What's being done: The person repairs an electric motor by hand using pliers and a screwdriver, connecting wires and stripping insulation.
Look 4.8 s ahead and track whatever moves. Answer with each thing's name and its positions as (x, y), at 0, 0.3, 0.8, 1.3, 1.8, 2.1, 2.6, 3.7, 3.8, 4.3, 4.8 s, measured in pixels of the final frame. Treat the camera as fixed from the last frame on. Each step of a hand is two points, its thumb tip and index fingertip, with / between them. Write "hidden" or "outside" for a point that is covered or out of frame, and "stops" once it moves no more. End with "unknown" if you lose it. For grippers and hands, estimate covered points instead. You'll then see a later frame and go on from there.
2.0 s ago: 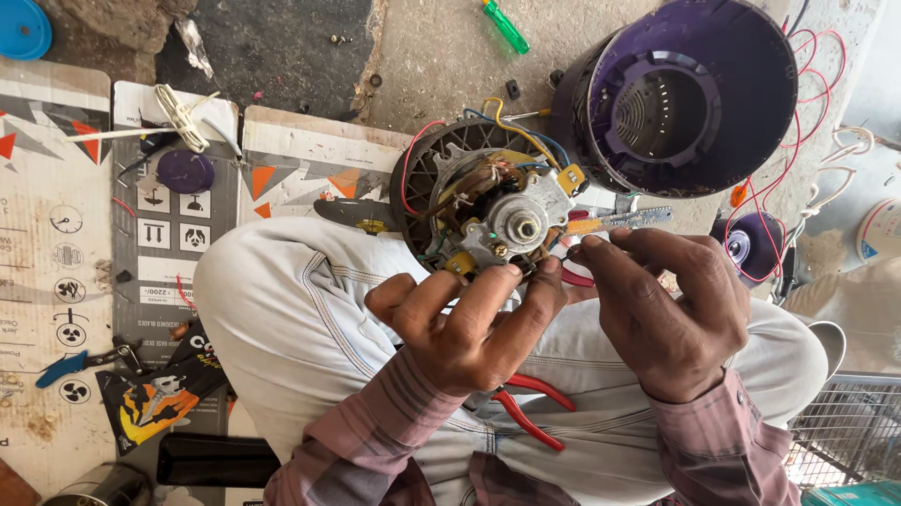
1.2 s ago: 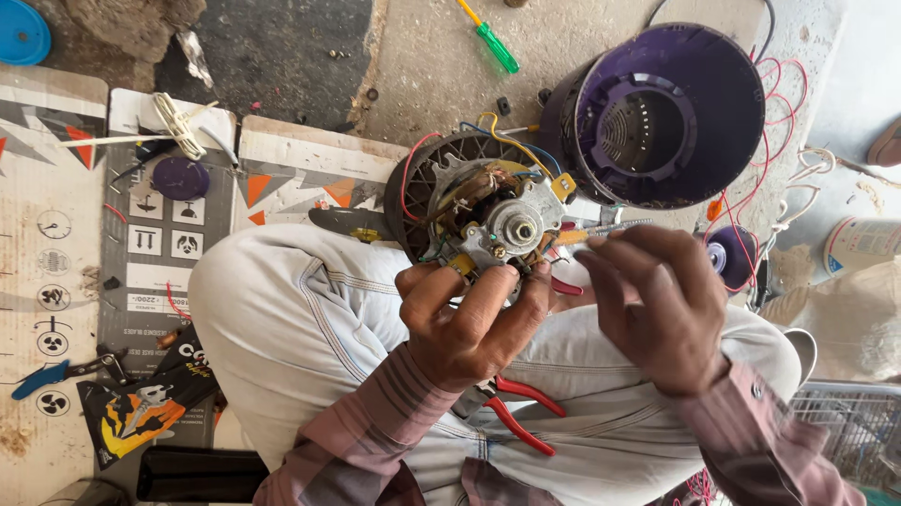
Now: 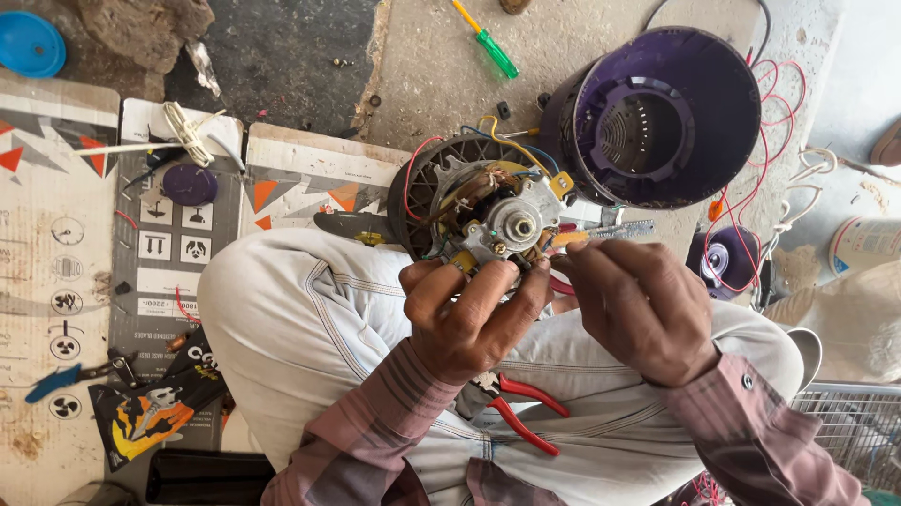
electric motor assembly with wires: (486, 208) (486, 211) (491, 211) (486, 211) (487, 215) (490, 212) (490, 213) (496, 214) (495, 214) (490, 216) (505, 219)
left hand: (538, 271)/(543, 272) (542, 277)/(547, 276) (550, 279)/(549, 278) (546, 280)/(548, 275) (543, 275)/(550, 280) (556, 281)/(549, 275) (546, 275)/(548, 276) (544, 282)/(552, 280) (534, 297)/(556, 294) (516, 383)/(506, 368) (510, 386)/(491, 365)
right hand: (580, 267)/(588, 258) (566, 275)/(577, 253) (577, 287)/(596, 275) (567, 288)/(595, 233) (587, 265)/(620, 237) (584, 274)/(617, 237) (582, 265)/(618, 251) (588, 260)/(588, 236) (600, 267)/(592, 244) (574, 284)/(546, 268) (556, 294)/(534, 288)

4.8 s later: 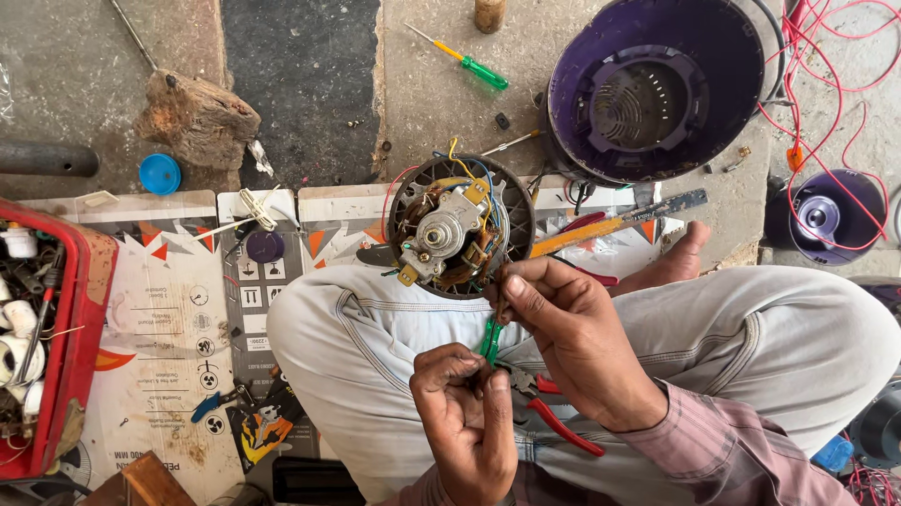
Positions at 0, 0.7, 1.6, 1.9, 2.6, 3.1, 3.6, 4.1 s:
electric motor assembly with wires: (455, 228) (467, 224) (469, 223) (472, 222) (465, 219) (457, 221) (453, 225) (472, 215)
left hand: (500, 380)/(469, 362) (506, 378)/(472, 357) (524, 347)/(521, 308) (525, 349)/(519, 309) (508, 349)/(508, 316) (445, 332)/(438, 319) (482, 298)/(436, 278) (482, 276)/(451, 266)
right hand: (519, 285)/(501, 284) (524, 277)/(511, 260) (537, 255)/(533, 248) (538, 251)/(555, 255) (529, 260)/(536, 243) (524, 263)/(531, 242) (497, 273)/(514, 252) (507, 283)/(535, 248)

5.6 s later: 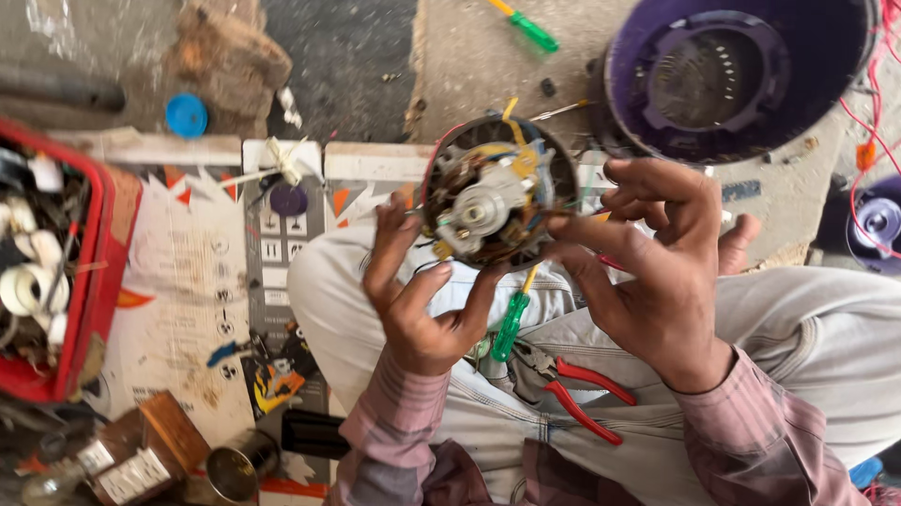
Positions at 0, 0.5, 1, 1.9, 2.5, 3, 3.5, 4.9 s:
electric motor assembly with wires: (496, 194) (480, 197) (480, 188) (486, 193) (474, 193) stops
left hand: (498, 262)/(437, 259) (491, 280)/(429, 273) (484, 263)/(451, 235) (486, 261)/(467, 236) (515, 376)/(482, 378) (82, 484)/(81, 482) outside (336, 327)/(330, 295)
right hand: (551, 247)/(567, 215) (513, 248)/(498, 234) (512, 243)/(505, 226) (524, 255)/(512, 217) unknown

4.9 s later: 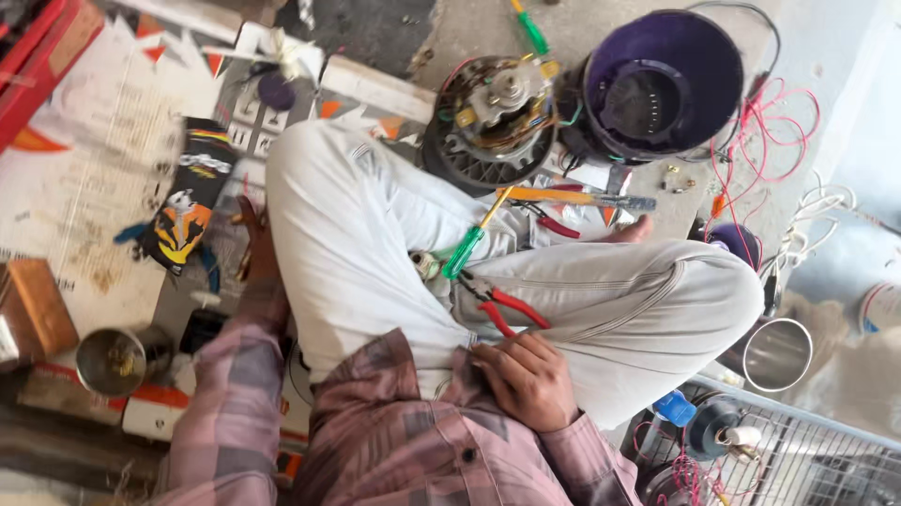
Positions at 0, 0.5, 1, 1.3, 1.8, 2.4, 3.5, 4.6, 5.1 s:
red-handled black wire stripper: (545, 211) (545, 211) (545, 211) (592, 246) (725, 346) (486, 420) (476, 371) (632, 318) (579, 348)
ball of white twine: (424, 264) (424, 264) (431, 267) (437, 268) (446, 271) (373, 268) (387, 309) (387, 340) (457, 292)
left hand: (290, 250)/(293, 218) (237, 178)/(233, 160) (435, 276)/(442, 261) (430, 267)/(432, 259) (439, 293)/(437, 250) (371, 299)/(377, 224) (395, 334)/(404, 288) (393, 355)/(419, 331) (460, 324)/(462, 270)
right hand: (483, 363)/(477, 346) (489, 353)/(492, 339) (569, 233)/(566, 220) (574, 238)/(565, 231) (751, 369)/(742, 360) (538, 457)/(514, 437) (470, 449)/(462, 343) (657, 374)/(600, 270) (623, 407)/(546, 309)

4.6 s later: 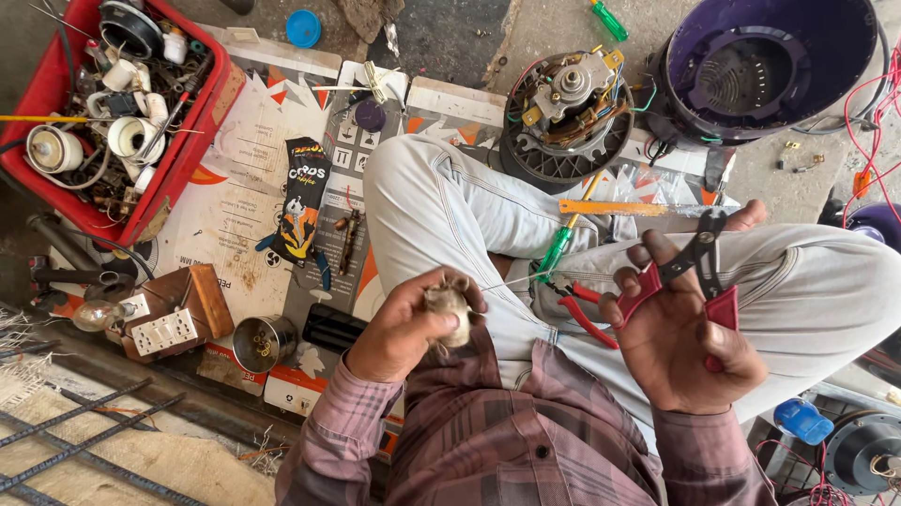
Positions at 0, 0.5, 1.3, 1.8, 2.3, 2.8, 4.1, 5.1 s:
red-handled black wire stripper: (693, 278) (635, 314) (535, 305) (531, 313) (523, 310) (536, 316) (546, 328) (550, 326)
ball of white twine: (446, 312) (513, 270) (526, 261) stops
left hand: (450, 321)/(475, 301) (516, 299)/(514, 246) (497, 276)/(531, 245) (523, 280)/(518, 269) (500, 287)/(527, 257) (524, 293)/(516, 284) (529, 291)/(526, 289) (532, 306)/(533, 303)
right hand: (719, 330)/(656, 234) (682, 365)/(602, 279) (557, 325)/(518, 289) (540, 336)/(512, 298) (540, 335)/(506, 300) (540, 369)/(519, 306) (558, 345)/(538, 319) (574, 346)/(547, 317)

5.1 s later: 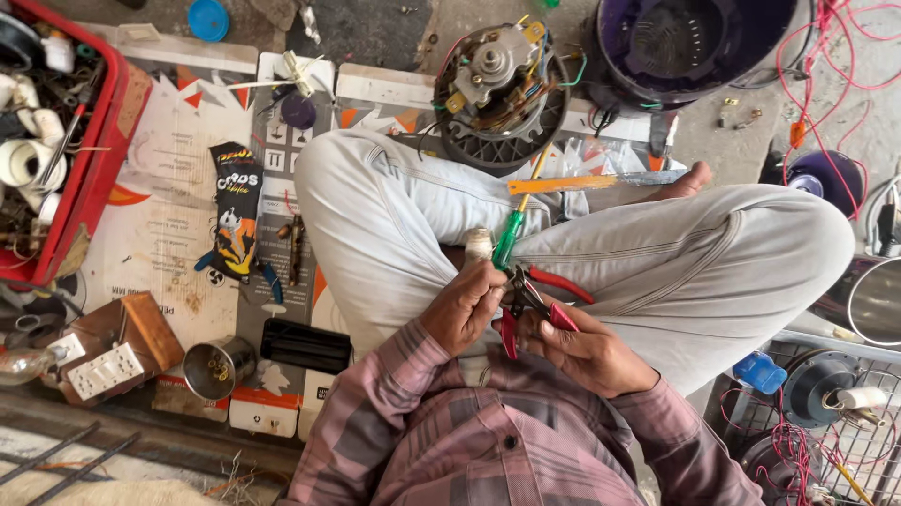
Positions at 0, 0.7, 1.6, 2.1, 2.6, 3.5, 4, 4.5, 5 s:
red-handled black wire stripper: (525, 301) (553, 299) (602, 152) (602, 152) (602, 152) (602, 152) (602, 152) (602, 152) hidden
left hand: (499, 289)/(500, 285) (484, 267)/(483, 270) (458, 276)/(470, 295) (461, 275)/(464, 280) (533, 282)/(518, 275) (486, 208)/(468, 200) (483, 200)/(447, 172) (510, 191)/(471, 157) (504, 163)/(406, 96)
right hand: (548, 324)/(519, 295) (593, 334)/(548, 290) (534, 310)/(540, 232) (618, 287)/(618, 258) (572, 290)/(563, 268) (555, 230)/(557, 226) (554, 148)/(556, 145) (545, 140)/(552, 137) (549, 145)/(552, 152)

